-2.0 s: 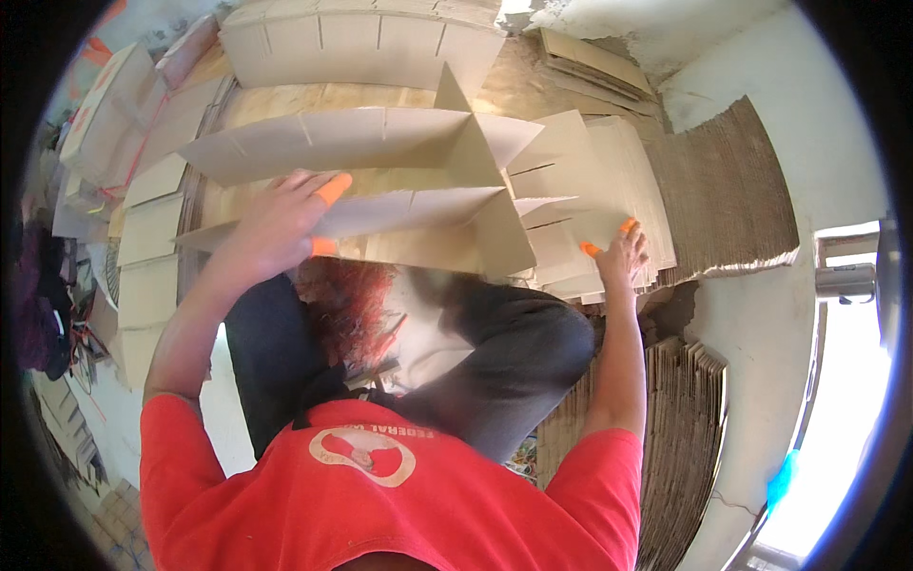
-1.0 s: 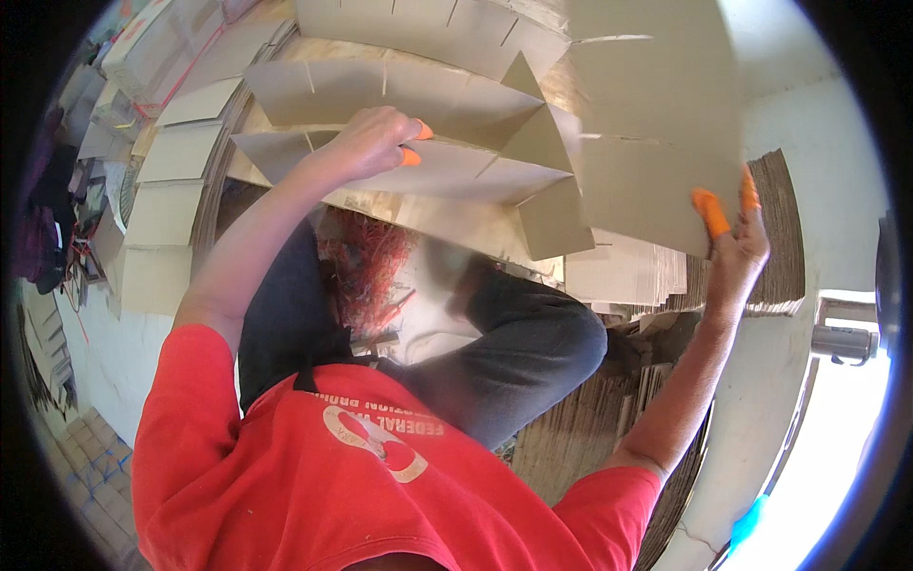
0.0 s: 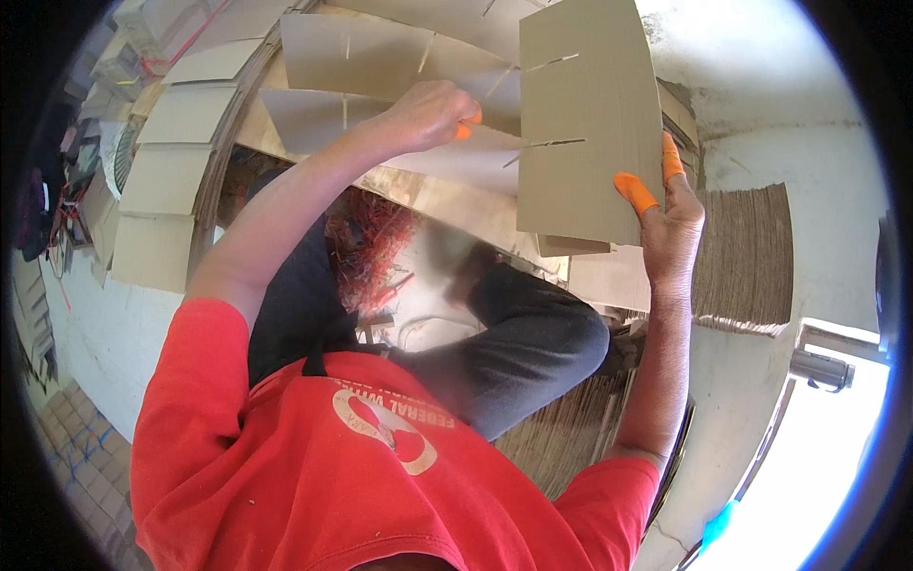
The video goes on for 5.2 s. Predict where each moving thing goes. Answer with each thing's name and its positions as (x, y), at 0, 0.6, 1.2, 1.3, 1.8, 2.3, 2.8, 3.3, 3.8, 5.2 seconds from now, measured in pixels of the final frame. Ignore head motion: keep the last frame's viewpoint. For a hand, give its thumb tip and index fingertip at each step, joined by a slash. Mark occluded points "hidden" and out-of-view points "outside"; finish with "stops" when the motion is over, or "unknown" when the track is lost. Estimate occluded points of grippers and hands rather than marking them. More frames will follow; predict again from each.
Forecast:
cardboard divider grid: (407, 100) (415, 111) (428, 113) (429, 113) (435, 115) (438, 123) (471, 147) (472, 144) (431, 136) (384, 118)
short slotted cardboard sheet: (588, 126) (571, 124) (537, 131) (535, 130) (531, 132) (529, 141) (518, 168) (494, 159) (486, 143) (525, 231)
short slotted cardboard sheet: hidden hidden hidden hidden (637, 226) (637, 226) (637, 226) (644, 231) (709, 199) (432, 118)
left hand: (466, 134)/(462, 123) (459, 62)/(467, 54) (479, 69)/(478, 64) (469, 116)/(468, 113) (476, 131)/(475, 126) (457, 70)/(484, 68) (571, 134)/(571, 109) (602, 172)/(601, 168) (410, 136)/(425, 105) (359, 61)/(367, 48)
right hand: (629, 178)/(662, 135) (612, 185)/(641, 136) (566, 174)/(582, 123) (560, 173)/(578, 121) (551, 200)/(570, 155) (552, 202)/(565, 151) (645, 247)/(678, 244) (646, 266)/(666, 272) (745, 225)/(772, 211) (501, 131)/(516, 122)

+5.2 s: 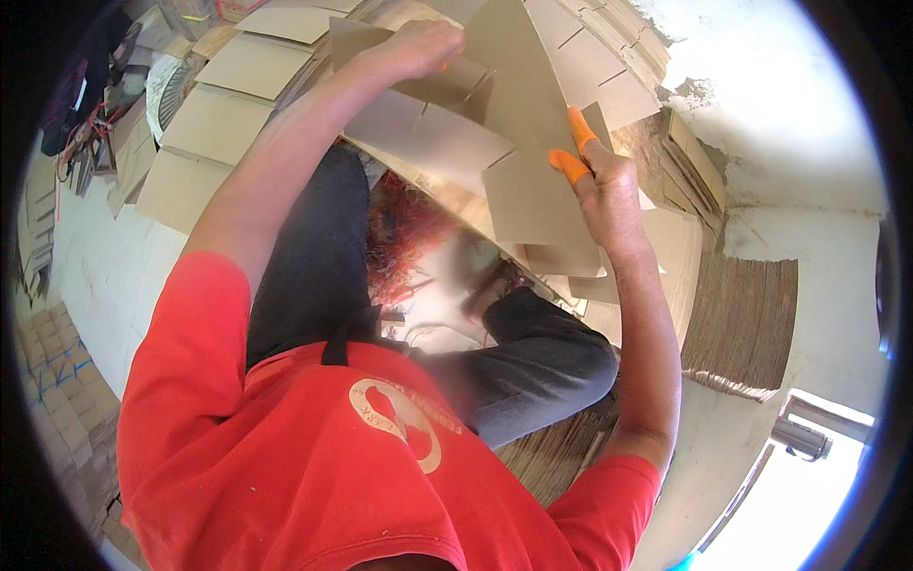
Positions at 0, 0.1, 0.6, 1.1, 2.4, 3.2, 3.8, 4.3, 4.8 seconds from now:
cardboard divider grid: (449, 121) (450, 121) (465, 134) (499, 154) (506, 157) (436, 135) (433, 132) (463, 144) (483, 145)
short slotted cardboard sheet: (559, 257) (559, 252) (551, 239) (554, 233) (562, 190) (555, 237) (557, 235) (550, 240) (551, 148)
short slotted cardboard sheet: (528, 136) (529, 127) (527, 132) (520, 146) (487, 158) (490, 220) (488, 218) (484, 219) (478, 201)
short slotted cardboard sheet: hidden hidden (684, 268) (684, 268) (782, 247) (456, 62) (432, 52) (373, 79) (373, 109)
left hand: (438, 60)/(448, 50) (438, 59)/(450, 47) (446, 52)/(457, 37) (455, 122)/(455, 113) (385, 103)/(398, 73) (405, 103)/(407, 91) (407, 102)/(408, 95) (414, 107)/(414, 101) (411, 105)/(424, 70)
right hand: (567, 161)/(582, 156) (565, 153)/(579, 143) (541, 117)/(542, 87) (526, 154)/(535, 140) (755, 294)/(773, 293) (564, 93)/(592, 41) (538, 85)/(575, 34) (481, 115)/(497, 57) (447, 128)/(477, 97)

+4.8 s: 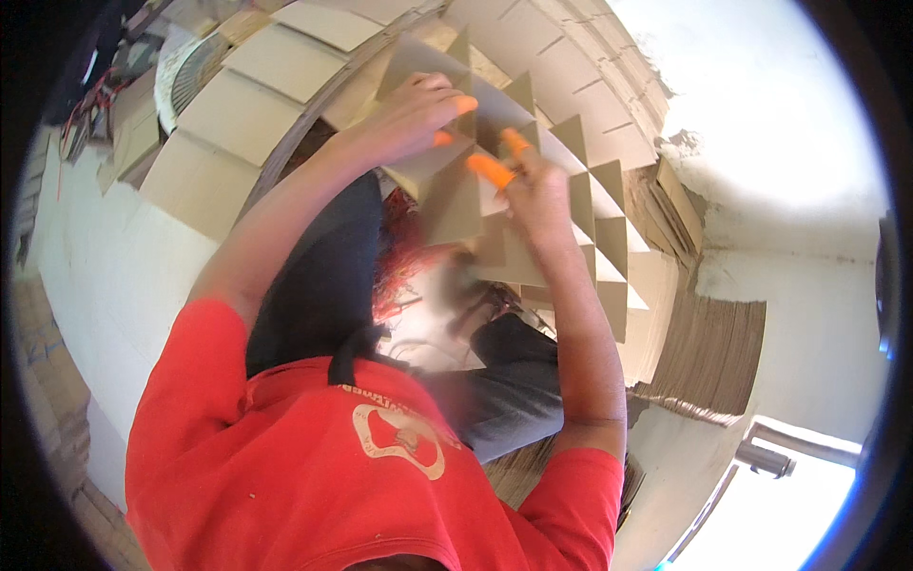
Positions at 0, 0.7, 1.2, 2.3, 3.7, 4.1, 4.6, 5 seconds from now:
cardboard divider grid: (506, 186) (566, 183) (280, 65) (370, 32) stops
short slotted cardboard sheet: (649, 307) (649, 307) (619, 305) (730, 256) (676, 179) (667, 184) (675, 175) (670, 170)
long slotted cardboard strip: hidden hidden (546, 78) (546, 78) (527, 102) (544, 173) (571, 184) (570, 181)
left hand: (447, 138)/(468, 107) (498, 125)/(526, 126) (269, 72)/(276, 50) (535, 85)/(546, 65) (603, 156)/(602, 155) (610, 213)/(619, 199) (591, 89)/(605, 87) (604, 102)/(612, 105)
right hand: (481, 168)/(509, 141) (578, 226)/(581, 204) (620, 337)/(654, 334) (714, 300)/(726, 306) (653, 230)/(678, 224) (642, 229)/(666, 219) (643, 228)/(667, 224) (634, 220)/(670, 214)

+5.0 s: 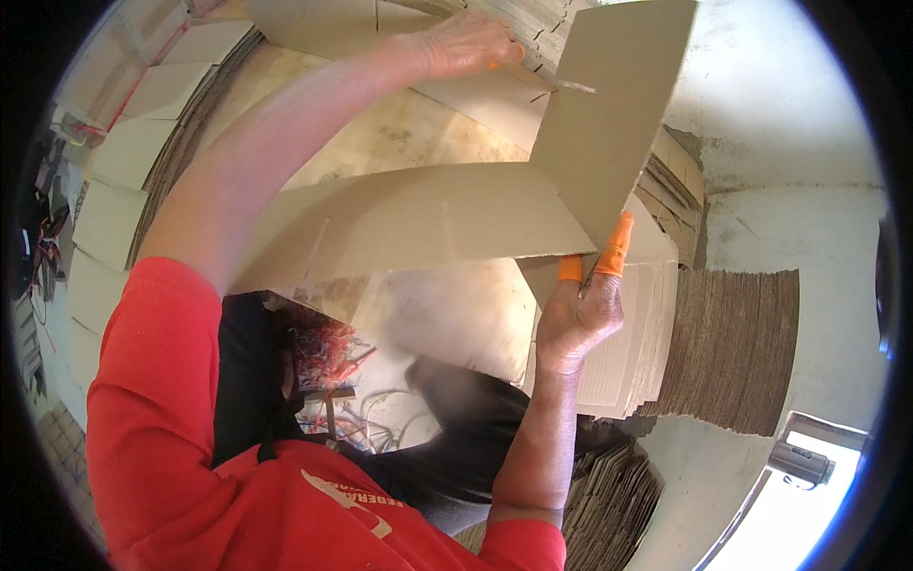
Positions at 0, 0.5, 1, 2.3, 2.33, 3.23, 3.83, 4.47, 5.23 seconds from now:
short slotted cardboard sheet: (606, 136) (588, 161) (590, 175) (512, 308) (512, 308) (492, 297) (509, 400) (511, 391) (512, 333)
long slotted cardboard strip: (428, 217) (409, 233) (387, 278) (405, 325) (405, 325) (341, 305) (304, 281) (296, 272) (374, 312)
long slotted cardboard strip: (414, 50) (403, 53) (369, 93) (416, 226) (416, 226) (337, 188) (304, 169) (301, 164) (374, 209)
short slotted cardboard sheet: (611, 350) (611, 350) (611, 350) (611, 350) (611, 350) (648, 430) (459, 429) (400, 350) (418, 305)
short slotted cardboard sheet: hidden hidden hidden hidden hidden hidden (559, 471) (559, 471) (604, 323)
left hand: (490, 54)/(504, 53) (500, 61)/(501, 60) (479, 85)/(489, 84) (348, 278)/(386, 225) (337, 284)/(375, 235) (366, 283)/(378, 263) (376, 271)/(383, 260) (381, 268)/(384, 257) (338, 266)/(353, 219)
right hand: (559, 242)/(623, 216) (570, 254)/(584, 230) (550, 291)/(602, 247) (604, 325)/(638, 311) (605, 329)/(646, 319) (697, 387)/(752, 346) (583, 342)/(638, 262) (475, 313)/(489, 236) (602, 369)/(639, 369)

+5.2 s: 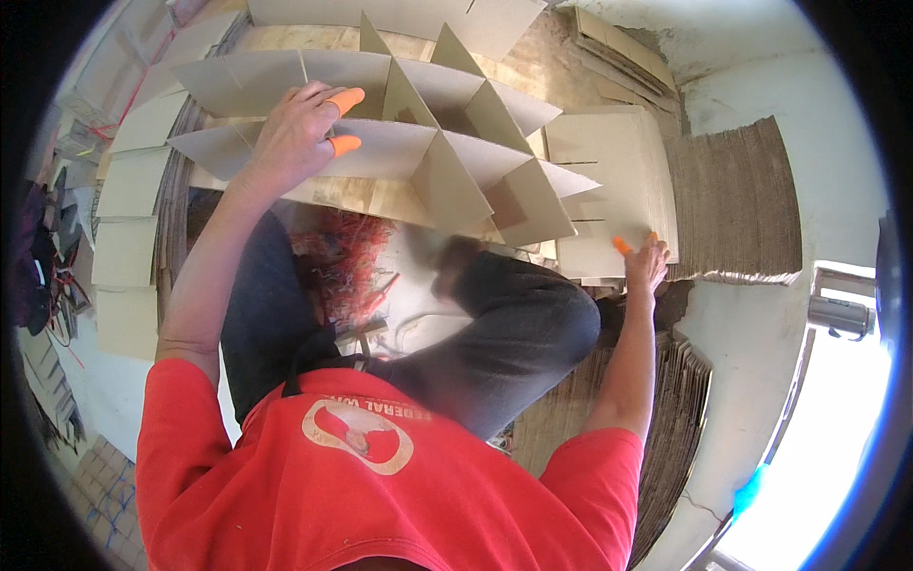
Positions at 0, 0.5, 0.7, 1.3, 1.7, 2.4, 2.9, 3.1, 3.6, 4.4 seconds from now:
short slotted cardboard sheet: (506, 150) (501, 154) (524, 223) (521, 223) (503, 226) (507, 141) (509, 150) (509, 151) (500, 150) (498, 229)
long slotted cardboard strip: (385, 150) (367, 153) (330, 150) (308, 158) (304, 157) (381, 143) (388, 146) (389, 146) (376, 146) (262, 153)
long slotted cardboard strip: (374, 83) (355, 82) (314, 77) (276, 70) (270, 71) (367, 82) (372, 82) (368, 81) (354, 79) (212, 76)
short slotted cardboard sheet: (421, 136) (428, 145) (431, 138) (461, 208) (452, 202) (434, 137) (429, 139) (433, 140) (437, 140) (447, 189)
short slotted cardboard sheet: (606, 193) (713, 121) (536, 57) (271, 89) (265, 116) (329, 130) (336, 127) (336, 132) (327, 136) (315, 204)
short slotted cardboard sheet: hidden (591, 242) (591, 242) (591, 242) (591, 242) (591, 242) (608, 193) (609, 197) (690, 148) (161, 114)
left hand: (351, 135)/(358, 91) (308, 134)/(312, 97) (305, 134)/(307, 113) (313, 130)/(314, 118) (314, 127)/(311, 118) (294, 135)/(301, 95) (291, 129)/(293, 96) (290, 127)/(291, 95) (240, 132)/(235, 97) (242, 129)/(240, 117)
right hand: (617, 239)/(654, 235) (712, 186)/(732, 186) (638, 118)/(683, 63) (434, 77)/outside (380, 108)/(368, 44) (627, 212)/(656, 201) (635, 233)/(656, 239) (652, 229)/(662, 237) (718, 196)/(719, 197) (304, 29)/outside

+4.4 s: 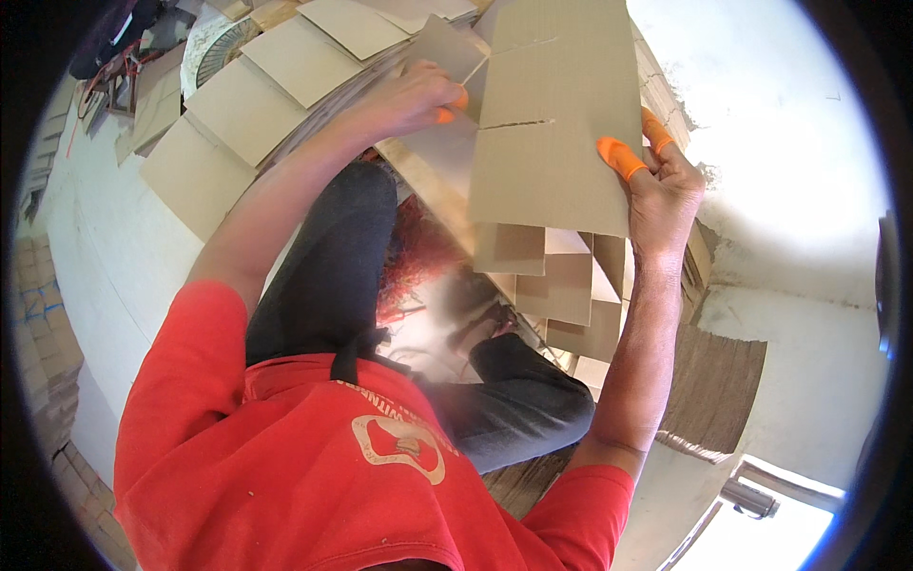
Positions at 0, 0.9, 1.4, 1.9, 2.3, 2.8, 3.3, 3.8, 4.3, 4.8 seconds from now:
short slotted cardboard sheet: (585, 335) (563, 334) (560, 330) hidden hidden hidden hidden hidden hidden hidden
long slotted cardboard strip: (456, 157) (450, 145) (505, 177) (524, 180) (498, 67) (308, 30) stops
long slotted cardboard strip: (456, 54) (452, 45) (508, 97) hidden hidden hidden hidden hidden hidden hidden
short slotted cardboard sheet: (511, 247) (511, 240) (513, 227) hidden hidden hidden hidden hidden hidden hidden
short slotted cardboard sheet: (556, 121) (494, 109) (465, 150) hidden hidden hidden hidden hidden hidden hidden
short slotted cardboard sheet: (643, 325) (643, 325) (643, 325) (643, 325) (643, 325) (616, 323) (631, 333) (726, 266) (717, 204) (712, 198)
left hand: (443, 118)/(450, 109) (451, 118)/(462, 108) (458, 123)/(493, 92) (514, 117)/(549, 113) (427, 75)/(468, 61) (273, 96)/(278, 80) (337, 101)/(327, 86) (556, 99)/(573, 78) (616, 116)/(634, 114) (628, 119)/(634, 120)
right hand: (609, 146)/(635, 110) (530, 125)/(537, 97) (559, 146)/(574, 141) (555, 246)/(570, 226) (653, 314)/(683, 310) (613, 366)/(642, 374) (640, 381)/(641, 384) (709, 314)/(726, 317) (683, 253)/(716, 258) (678, 252)/(710, 249)

